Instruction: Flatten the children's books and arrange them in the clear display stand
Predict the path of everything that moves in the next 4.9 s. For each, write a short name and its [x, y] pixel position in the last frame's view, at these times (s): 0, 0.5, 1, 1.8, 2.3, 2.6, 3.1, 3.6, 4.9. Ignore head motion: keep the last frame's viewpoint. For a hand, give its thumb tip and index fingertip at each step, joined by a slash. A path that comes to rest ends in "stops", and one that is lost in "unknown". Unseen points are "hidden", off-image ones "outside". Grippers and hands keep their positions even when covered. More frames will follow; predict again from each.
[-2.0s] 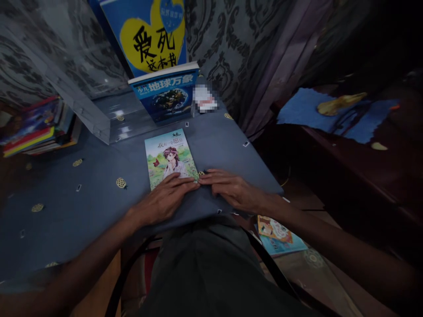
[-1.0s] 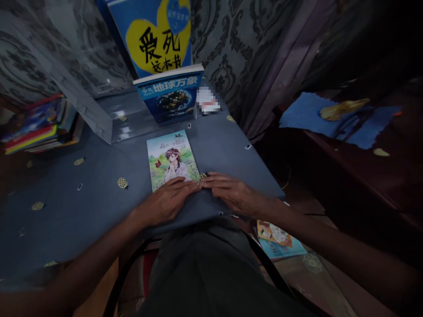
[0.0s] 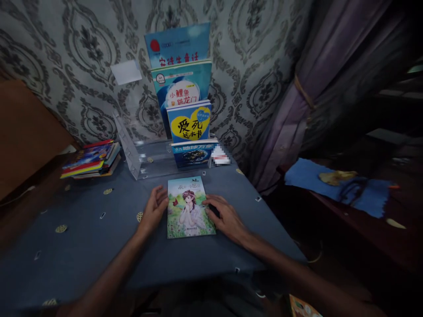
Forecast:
light green book with girl illustration: [189, 205] [190, 213] [193, 190] [192, 137] [189, 150] [192, 150] stops
left hand: [168, 196]/[164, 187] [178, 200]/[177, 195] [182, 179]/[181, 173] [177, 136]/[178, 128] [172, 147]/[171, 146] [176, 148]/[176, 150] [178, 152]/[177, 149] stops
right hand: [207, 209]/[200, 205] [208, 210]/[202, 203] [207, 183]/[207, 184] [210, 137]/[206, 134] [206, 150]/[202, 148] [212, 151]/[211, 144] [210, 147]/[207, 144] [211, 147]/[207, 145] [211, 148]/[207, 148]

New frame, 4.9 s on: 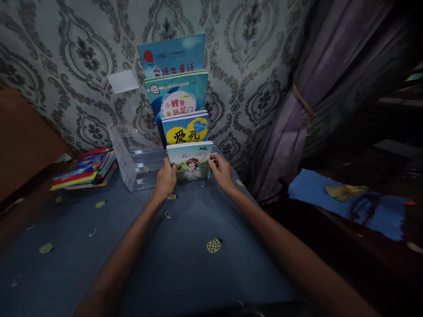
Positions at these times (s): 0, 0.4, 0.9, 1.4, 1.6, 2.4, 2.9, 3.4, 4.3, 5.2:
dark blue book with gold title: [83, 166] [83, 166] [83, 166] [83, 166] [83, 166] [76, 168] [78, 175] [80, 177] [105, 224] [144, 229]
left hand: [174, 165]/[175, 162] [174, 167]/[174, 166] [174, 170]/[174, 162] [129, 182]/[133, 173] [110, 175]/[115, 171] [99, 170]/[96, 168] [80, 186]/[78, 186] [76, 185]/[67, 186] [84, 238]/[77, 237] [133, 244]/[132, 223]
right hand: [208, 160]/[205, 159] [208, 160]/[205, 159] [208, 162]/[206, 158] [206, 189]/[204, 186] [204, 193]/[200, 190] [203, 193]/[200, 194] stops

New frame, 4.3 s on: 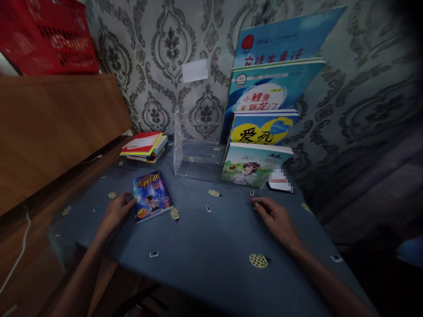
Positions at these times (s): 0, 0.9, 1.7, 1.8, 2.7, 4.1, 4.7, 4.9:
dark blue book with gold title: [152, 195] [186, 213] [239, 225] stops
left hand: [137, 199]/[132, 196] [175, 221]/[176, 203] [221, 215]/[223, 202] [219, 209]/[220, 197] [216, 203]/[220, 198] [232, 203]/[244, 200] [243, 208]/[249, 199] [243, 209]/[251, 203]
right hand: [255, 204]/[248, 201] [255, 204]/[247, 203] [253, 204]/[248, 201] [254, 204]/[248, 202] [219, 209]/[215, 192] [247, 207]/[240, 195] [260, 205]/[246, 195] [260, 205]/[246, 196]

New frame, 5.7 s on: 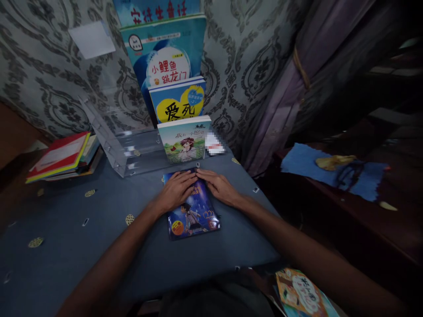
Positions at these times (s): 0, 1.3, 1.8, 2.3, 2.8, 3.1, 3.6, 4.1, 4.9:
dark blue book with gold title: [190, 203] [190, 203] [190, 202] [191, 202] [188, 194] [187, 192] [188, 195] [187, 194] [185, 189]
left hand: [194, 188]/[199, 178] [194, 185]/[201, 178] [197, 190]/[204, 183] [198, 197]/[205, 188] [196, 186]/[201, 179] [195, 186]/[201, 179] [196, 191]/[202, 182] [198, 209]/[200, 190] [149, 192]/[147, 183]
right hand: [206, 181]/[192, 175] [211, 193]/[196, 186] [215, 199]/[197, 191] [221, 209]/[201, 199] [213, 198]/[196, 188] [214, 200]/[196, 187] [215, 204]/[198, 190] [214, 204]/[198, 191] [209, 197]/[194, 185]

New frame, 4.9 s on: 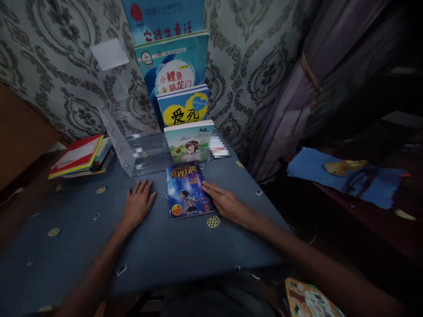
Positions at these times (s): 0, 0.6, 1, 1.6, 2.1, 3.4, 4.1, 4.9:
left hand: [155, 191]/[153, 182] [195, 194]/[200, 181] [198, 179]/[202, 170] [198, 191]/[206, 182] [199, 195]/[207, 185] [200, 207]/[209, 199] [199, 230]/[206, 212] [172, 239]/[180, 221]
right hand: [212, 198]/[198, 186] [208, 214]/[199, 188] [207, 214]/[200, 189] [206, 214]/[198, 191] [208, 215]/[200, 200] [212, 215]/[204, 207] [216, 221]/[204, 210] [206, 226]/[193, 215]

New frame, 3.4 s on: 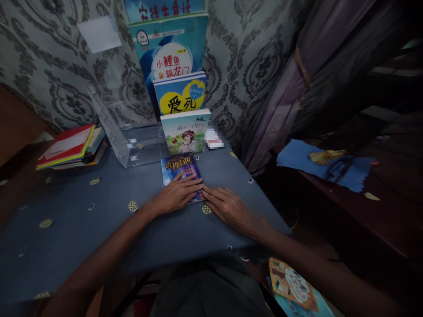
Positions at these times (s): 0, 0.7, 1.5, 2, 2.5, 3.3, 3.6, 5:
left hand: [196, 195]/[204, 187] [195, 215]/[201, 199] [169, 224]/[177, 208] [169, 223]/[175, 207] [169, 222]/[173, 208] [167, 219]/[174, 203] [161, 178]/[167, 170] [162, 215]/[173, 202]
right hand: [208, 202]/[200, 195] [211, 207]/[200, 198] [202, 211]/[189, 202] [179, 223]/[166, 203] [167, 202]/[160, 189] [163, 170]/[156, 166] stops

